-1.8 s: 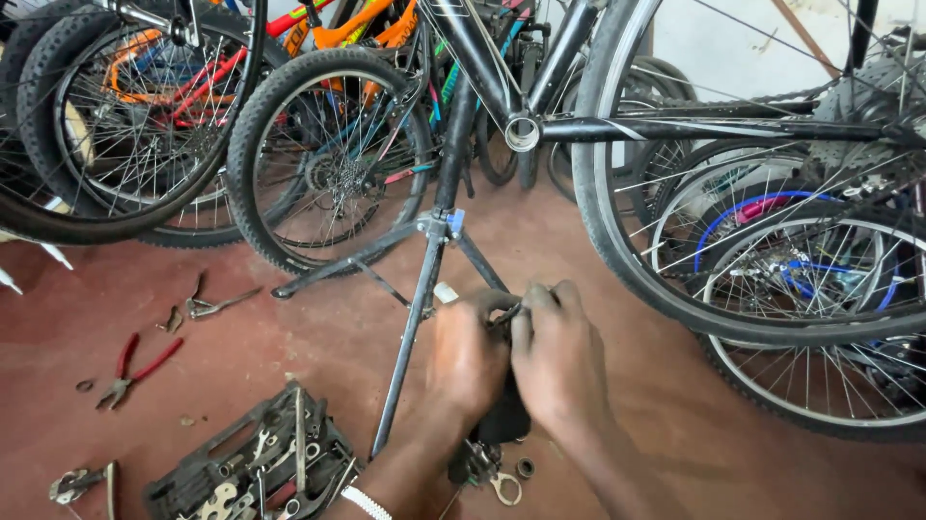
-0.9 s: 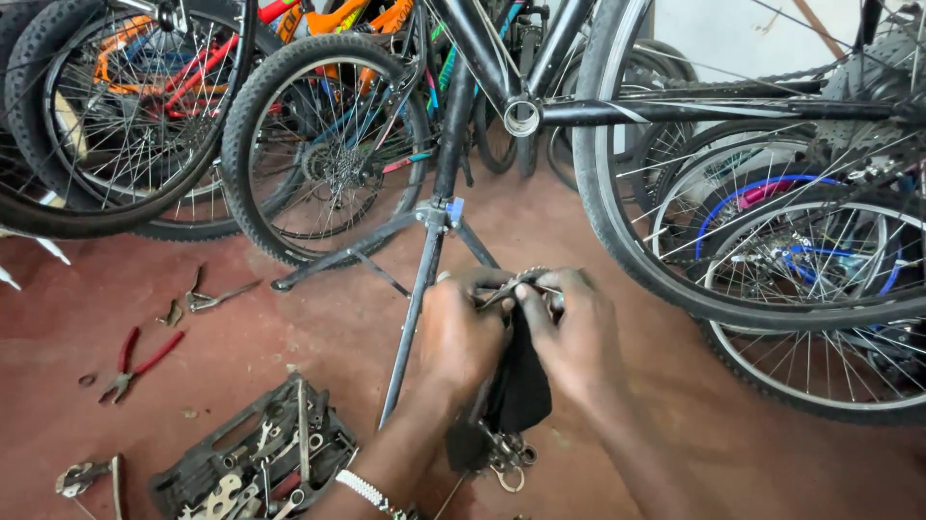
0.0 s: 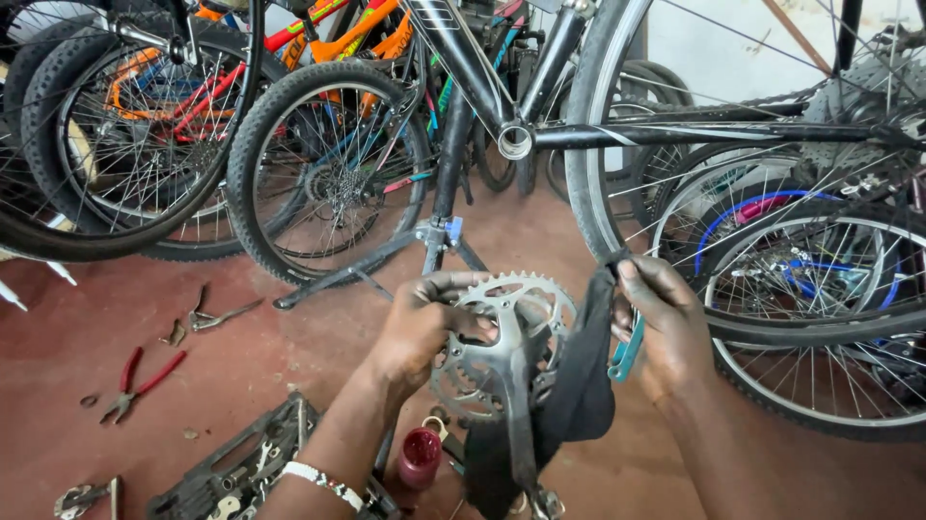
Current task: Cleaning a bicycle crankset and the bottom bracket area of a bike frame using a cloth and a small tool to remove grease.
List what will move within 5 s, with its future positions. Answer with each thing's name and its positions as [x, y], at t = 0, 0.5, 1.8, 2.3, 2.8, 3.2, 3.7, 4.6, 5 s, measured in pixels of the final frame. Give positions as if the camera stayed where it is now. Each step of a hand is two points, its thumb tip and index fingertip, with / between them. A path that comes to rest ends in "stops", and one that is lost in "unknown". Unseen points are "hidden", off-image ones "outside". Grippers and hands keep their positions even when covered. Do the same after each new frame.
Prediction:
silver crankset with pedal: [506, 354] [511, 323] [413, 363] [429, 343] [476, 311] [496, 294] [516, 299] stops
black cloth: [576, 383] [605, 376] [468, 442] [468, 442] [561, 409] [574, 370] [536, 398] [525, 382] [530, 381]
small teal-handled tool: [627, 351] [642, 345] [563, 396] [567, 414] [572, 437] hidden hidden hidden hidden
left hand: [484, 326]/[482, 281] [466, 289]/[460, 250] [403, 323]/[397, 331] [389, 313]/[394, 320] [433, 291]/[442, 288] [473, 285]/[485, 276] [495, 289]/[501, 280] [502, 292]/[510, 287] [491, 279]/[496, 268]
right hand: [623, 267]/[620, 270] [643, 277]/[643, 261] [537, 357]/[534, 357] unknown

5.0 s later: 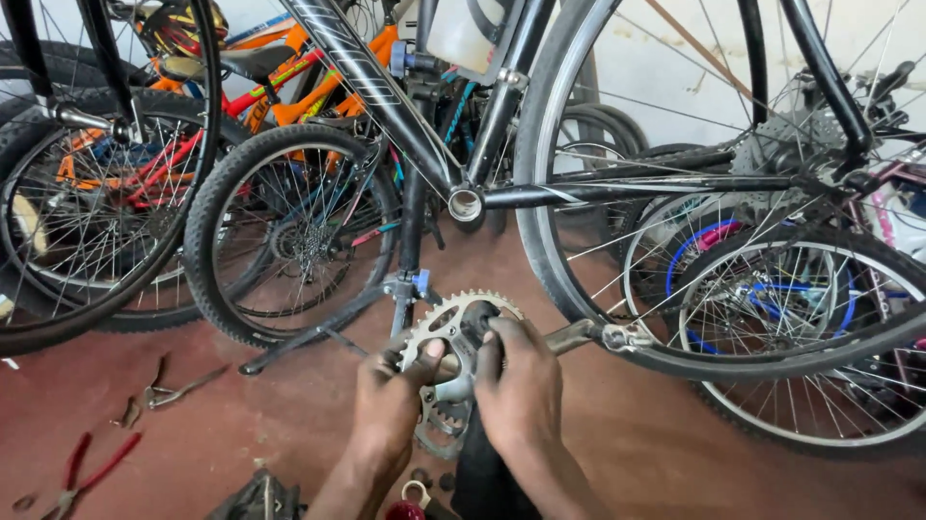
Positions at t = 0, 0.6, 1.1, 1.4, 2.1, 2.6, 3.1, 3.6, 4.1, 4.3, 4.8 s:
silver crankset with pedal: [463, 368] [448, 373] [443, 384] [446, 387] [443, 398] [444, 421] [448, 446] [440, 456] [434, 457] [432, 459] [432, 444]
black cloth: [485, 462] [462, 453] [470, 464] [470, 452] [483, 456] [496, 456] [500, 466] [492, 468] [481, 469] [481, 467] [460, 478]
small teal-handled tool: hidden hidden hidden hidden hidden hidden hidden [506, 409] [517, 443] [518, 439] hidden
left hand: [439, 353]/[445, 339] [440, 365]/[446, 329] [444, 358]/[448, 322] [442, 360]/[446, 325] [446, 371]/[450, 344] [466, 398]/[470, 369] [463, 383]/[471, 380] [465, 398]/[475, 379] [461, 385]/[458, 374] [465, 383]/[459, 373] [457, 373]/[454, 377]
right hand: [494, 348]/[491, 327] [449, 371]/[442, 345] [466, 363]/[464, 328] [479, 353]/[473, 334] [480, 362]/[469, 354] [475, 358]/[472, 350] [475, 356]/[484, 355] [472, 360]/[489, 369] [482, 368]/[484, 368] [482, 358]/[494, 359] [465, 354]/[480, 355]

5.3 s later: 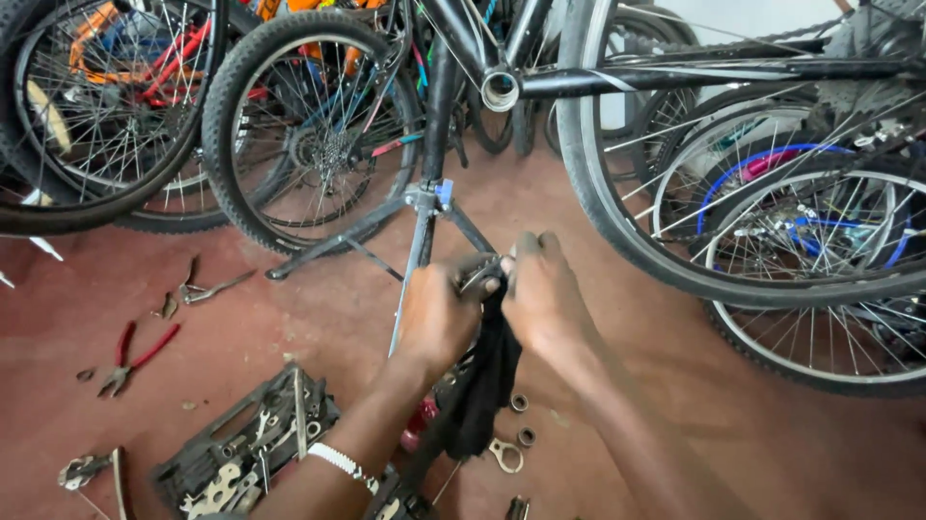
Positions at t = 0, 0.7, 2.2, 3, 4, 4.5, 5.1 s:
silver crankset with pedal: [460, 361] [470, 344] [473, 300] [470, 315] [473, 294] stops
black cloth: [486, 376] [486, 377] [504, 391] [505, 419] [502, 400] [502, 415] [504, 407]
left hand: [503, 283]/[487, 304] [500, 287]/[493, 278] [458, 270]/[456, 240] [461, 287]/[468, 253] [452, 276]/[462, 243] [463, 271]/[459, 247] [462, 276]/[465, 259]
right hand: [517, 272]/[525, 274] [533, 266]/[534, 273] [491, 268]/[504, 264] [474, 270]/[468, 263] [489, 300]/[461, 258] [485, 268]/[485, 261] [493, 273]/[493, 264]

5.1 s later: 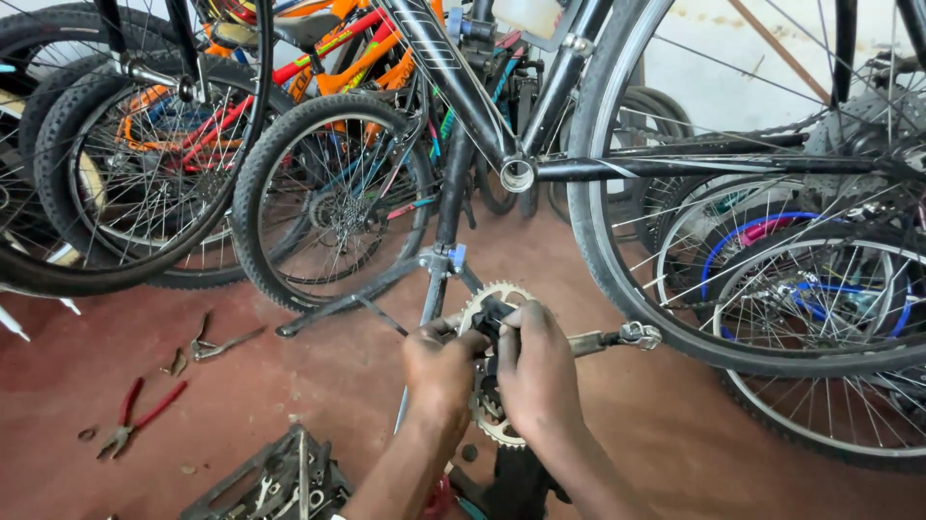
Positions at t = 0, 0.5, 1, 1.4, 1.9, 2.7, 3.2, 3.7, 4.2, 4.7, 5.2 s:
silver crankset with pedal: [492, 361] [493, 363] [495, 363] [496, 370] [495, 371] [499, 359] [493, 350] [493, 352] [498, 331] [533, 343] [529, 334]
black cloth: [518, 477] [510, 477] [521, 473] [520, 464] [529, 465] [544, 440] [555, 474] [516, 454] [570, 486] [560, 466] [524, 456]
left hand: [477, 341]/[479, 325] [479, 344]/[485, 321] [475, 341]/[481, 322] [485, 353]/[490, 328] [479, 349]/[485, 326] [457, 329]/[456, 313] [462, 336]/[457, 307] [452, 332]/[440, 313] [445, 315]/[432, 306] [465, 320]/[474, 306] [455, 317]/[457, 301]
right hand: [506, 339]/[507, 332] [502, 339]/[507, 335] [501, 342]/[494, 326] [503, 347]/[499, 336] [505, 341]/[502, 330] [574, 319]/[589, 309] [526, 354]/[498, 295] [536, 329]/[548, 335] [581, 414]/[579, 418] [632, 318]/[622, 302] [612, 309]/[598, 298]

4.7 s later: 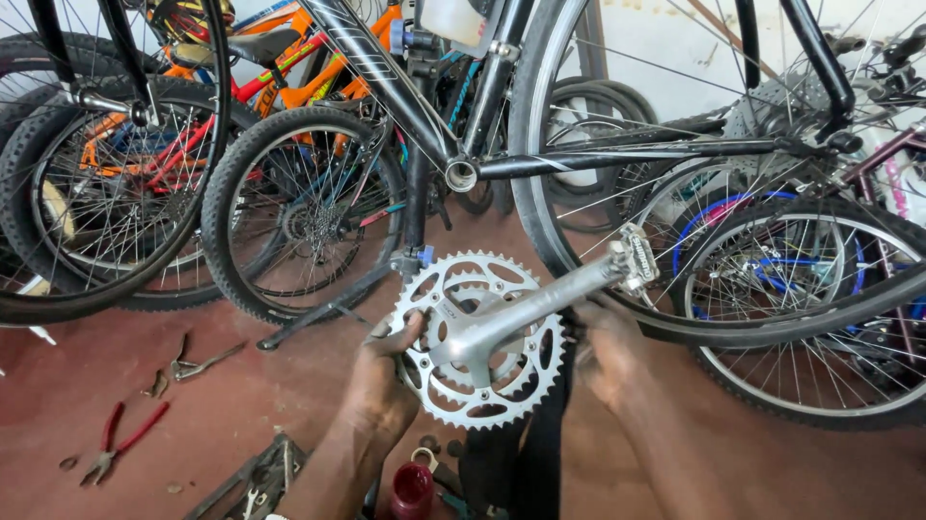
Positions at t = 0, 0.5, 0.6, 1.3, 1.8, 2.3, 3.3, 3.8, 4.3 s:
silver crankset with pedal: [480, 338] [477, 330] [478, 330] [476, 343] [499, 368] [499, 363] [476, 356] [493, 354] [462, 328]
black cloth: [518, 455] [477, 447] [486, 451] [597, 326] [547, 417] [544, 459] [545, 438] [556, 441] [518, 390]
left hand: [413, 321]/[423, 307] [402, 319]/[406, 303] [407, 325]/[415, 310] [418, 337]/[432, 350] [440, 364]/[465, 362] [440, 376]/[464, 368] [415, 368]/[446, 369] [441, 371]/[461, 353] [416, 356]/[436, 348]
right hand: [579, 307]/[570, 293] [554, 300]/[542, 291] [548, 313]/[543, 298] [680, 225]/[657, 207] [553, 341]/[556, 330] [611, 323]/[570, 341] [607, 296]/[572, 298] [584, 303]/[574, 327] [533, 322]/[536, 317]

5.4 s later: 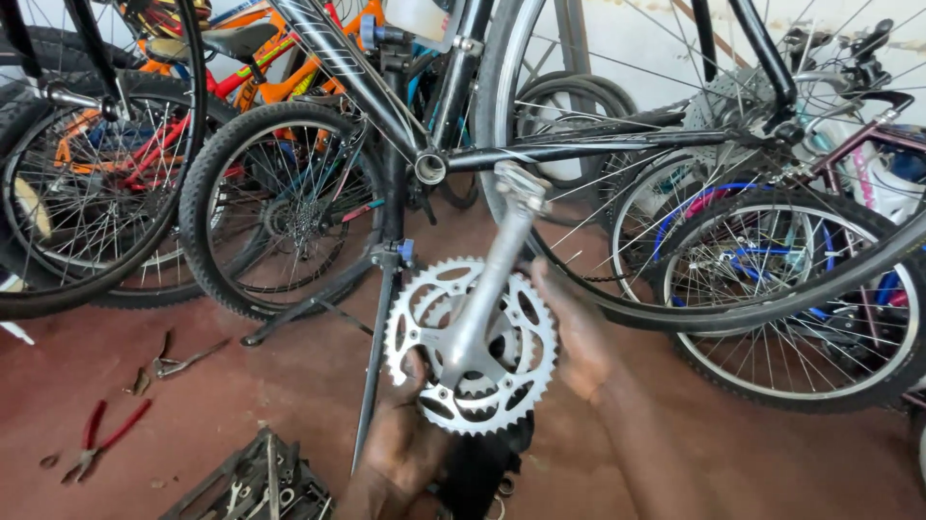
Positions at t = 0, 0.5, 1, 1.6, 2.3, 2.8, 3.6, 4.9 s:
silver crankset with pedal: [472, 341] [493, 380] [511, 380] [496, 402] [503, 408] [488, 414] [475, 389] [497, 395]
black cloth: [480, 465] [476, 480] [414, 453] [418, 380] [498, 348] [487, 351] [404, 390] [471, 344]
left hand: [421, 362]/[449, 351] [444, 379]/[469, 391] [408, 390]/[410, 388] [396, 336]/[413, 338] [501, 348]/[487, 338] [474, 358]/[492, 331] [388, 304]/[400, 315] [461, 360]/[470, 324]
right hand: [545, 265]/[517, 265] [568, 271]/[571, 287] [611, 261]/[583, 293] [555, 248]/[538, 295] [545, 261]/[526, 305] [515, 261]/[512, 283] [553, 261]/[543, 299] [580, 271]/[557, 303]

